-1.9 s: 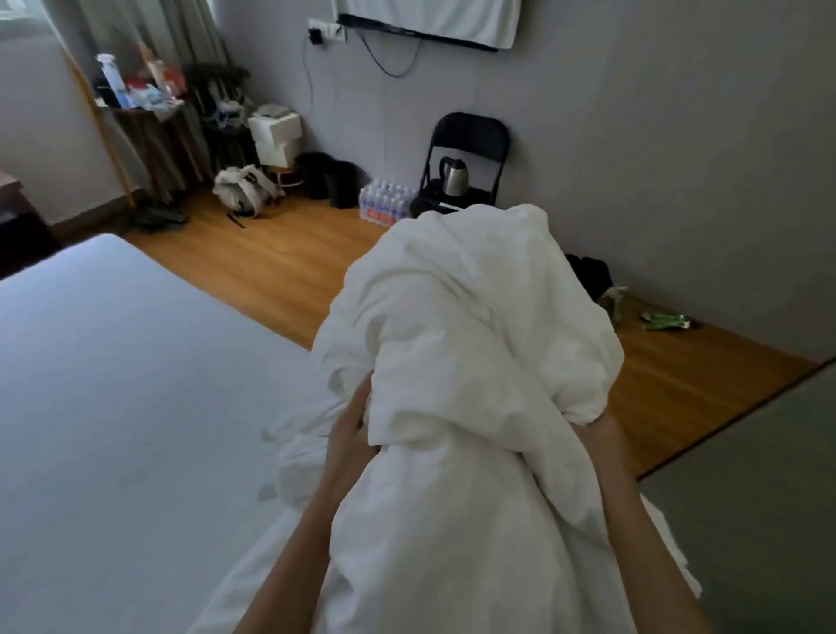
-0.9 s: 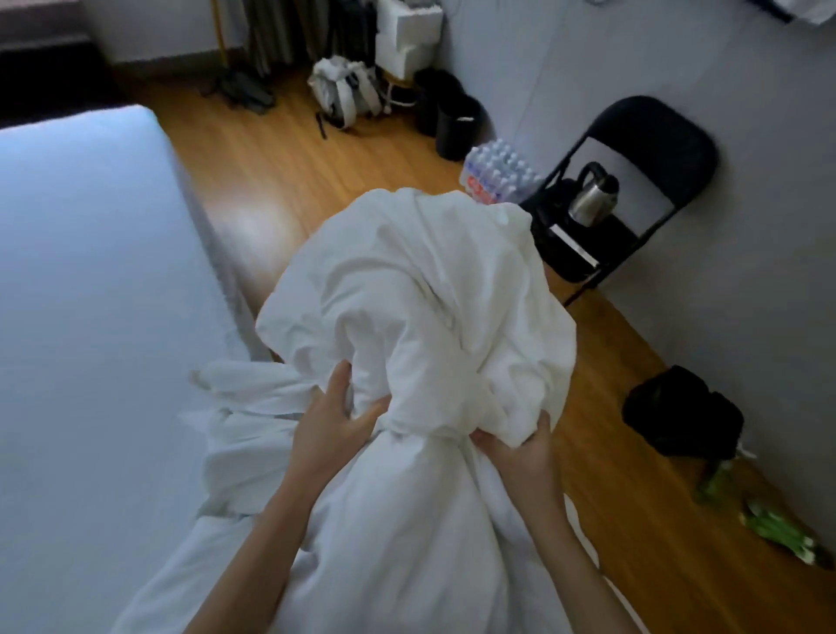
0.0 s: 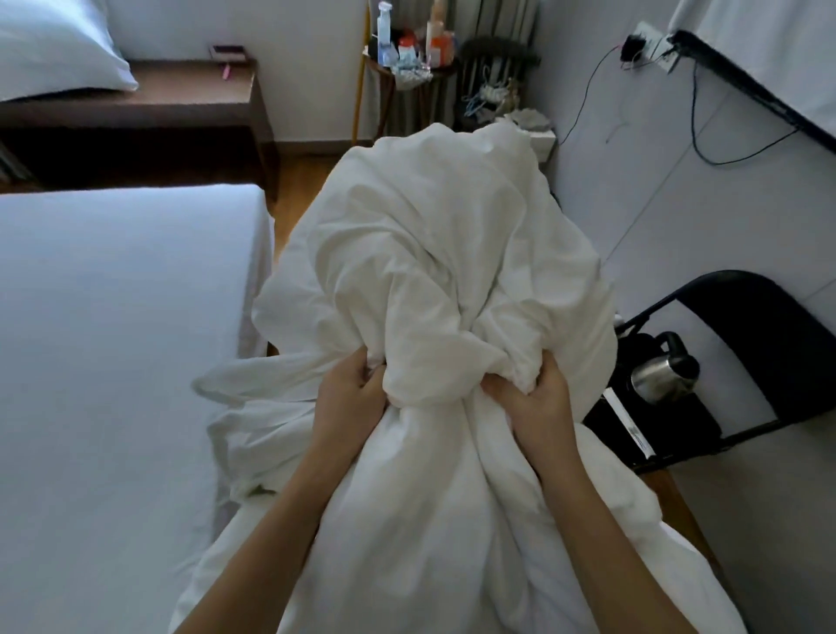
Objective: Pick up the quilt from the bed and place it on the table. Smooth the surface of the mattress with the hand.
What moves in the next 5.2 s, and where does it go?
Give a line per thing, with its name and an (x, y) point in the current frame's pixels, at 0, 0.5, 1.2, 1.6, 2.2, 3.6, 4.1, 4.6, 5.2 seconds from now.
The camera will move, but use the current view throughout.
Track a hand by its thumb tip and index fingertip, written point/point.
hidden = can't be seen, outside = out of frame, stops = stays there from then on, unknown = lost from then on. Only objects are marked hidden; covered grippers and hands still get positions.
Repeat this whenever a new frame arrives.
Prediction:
white quilt: (438, 366) (376, 147) outside outside outside outside outside stops
left hand: (382, 369)/(374, 386) (352, 160)/(351, 175) (305, 9)/(307, 22) outside outside outside (53, 9)/(34, 8) (110, 80)/(102, 91) (187, 118)/(190, 132)
right hand: (476, 375)/(500, 341) (414, 157)/(431, 146) (342, 6)/outside outside outside outside outside (76, 44)/(63, 45) (121, 100)/(107, 110)

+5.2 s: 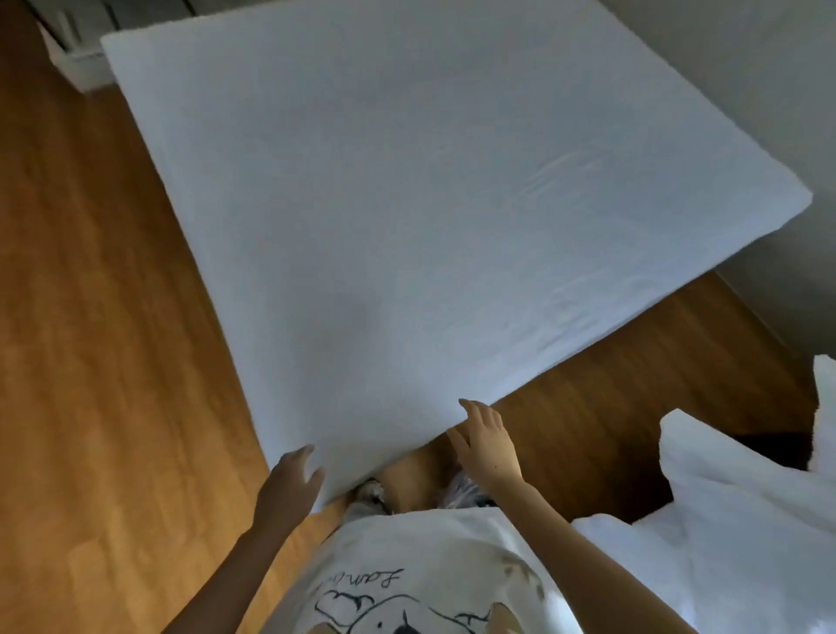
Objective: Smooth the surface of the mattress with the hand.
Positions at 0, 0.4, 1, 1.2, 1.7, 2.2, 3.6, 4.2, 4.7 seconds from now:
left hand: (320, 467)/(311, 446) (403, 417)/(388, 403) (452, 317)/(442, 303) (450, 332)/(440, 316) (452, 340)/(442, 327) (476, 318)/(461, 308) (473, 335)/(451, 332) (416, 350)/(393, 354) (420, 377)/(403, 398)
right hand: (448, 426)/(460, 398) (484, 360)/(484, 341) (466, 303)/(462, 288) (454, 330)/(449, 313) (455, 355)/(448, 336) (511, 305)/(500, 288) (530, 347)/(507, 337) (445, 331)/(430, 314) (498, 378)/(475, 372)

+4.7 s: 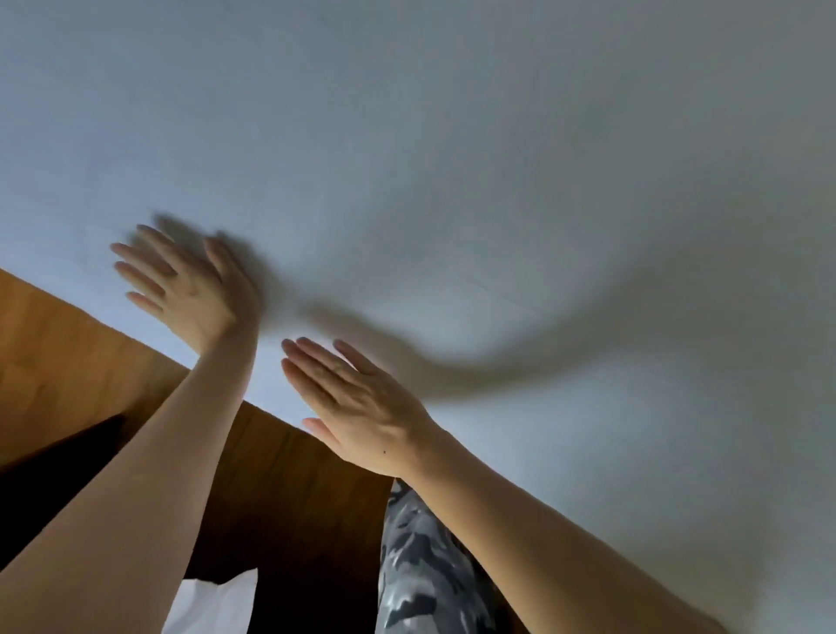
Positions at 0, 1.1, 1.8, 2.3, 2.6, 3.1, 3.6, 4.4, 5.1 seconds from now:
left hand: (202, 237)/(137, 229) outside outside outside outside (835, 620)/(821, 557) outside outside outside
right hand: (310, 409)/(294, 352) outside outside outside outside (813, 604)/outside outside outside outside

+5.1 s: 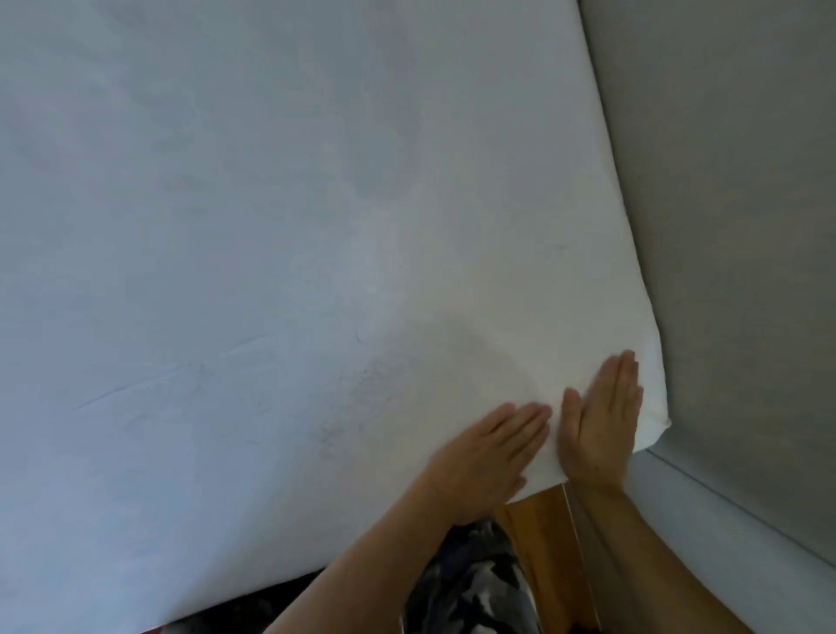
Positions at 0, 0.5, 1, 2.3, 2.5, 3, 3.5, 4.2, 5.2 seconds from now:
left hand: (532, 475)/(548, 421) (111, 192)/(55, 148) outside (525, 102)/(524, 51) (356, 220)/(324, 162) unknown
right hand: (576, 386)/(620, 356) (283, 224)/(303, 162) (21, 131)/(7, 60) (490, 5)/outside (418, 151)/(441, 89) unknown

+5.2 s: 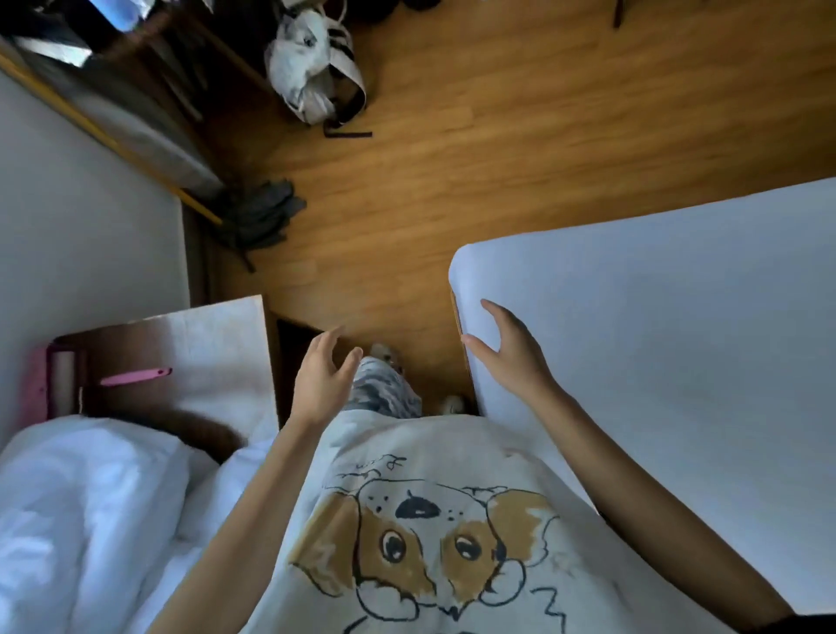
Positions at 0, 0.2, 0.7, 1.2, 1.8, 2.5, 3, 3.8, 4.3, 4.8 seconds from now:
left hand: (357, 347)/(342, 324) (360, 236)/(350, 222) (444, 13)/outside outside outside outside outside outside outside outside
right hand: (464, 333)/(481, 298) (467, 240)/(489, 217) (494, 59)/(529, 74) outside outside outside outside outside outside outside

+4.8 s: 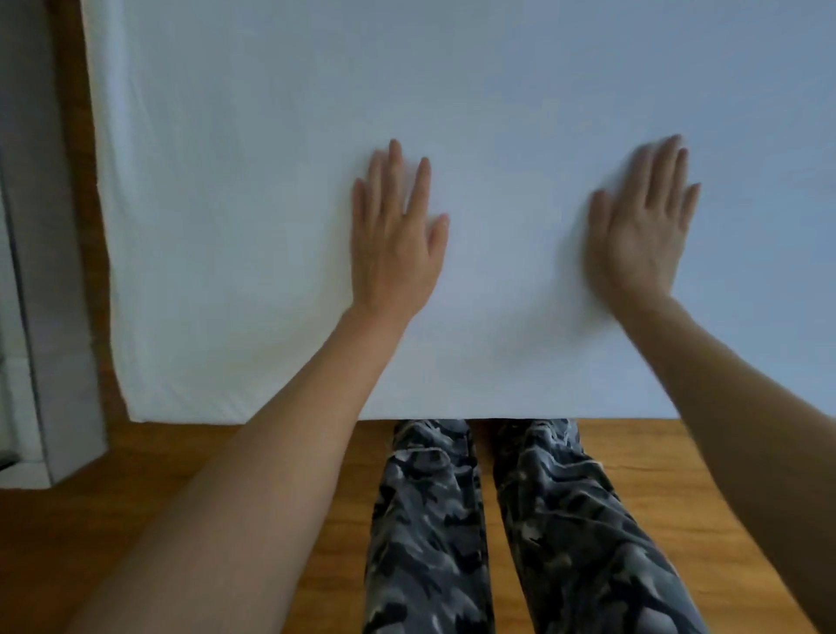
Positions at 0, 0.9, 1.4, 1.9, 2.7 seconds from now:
left hand: (436, 215)/(415, 163) (643, 163)/(609, 106) outside outside outside
right hand: (605, 190)/(656, 147) (715, 205)/(747, 154) outside outside outside

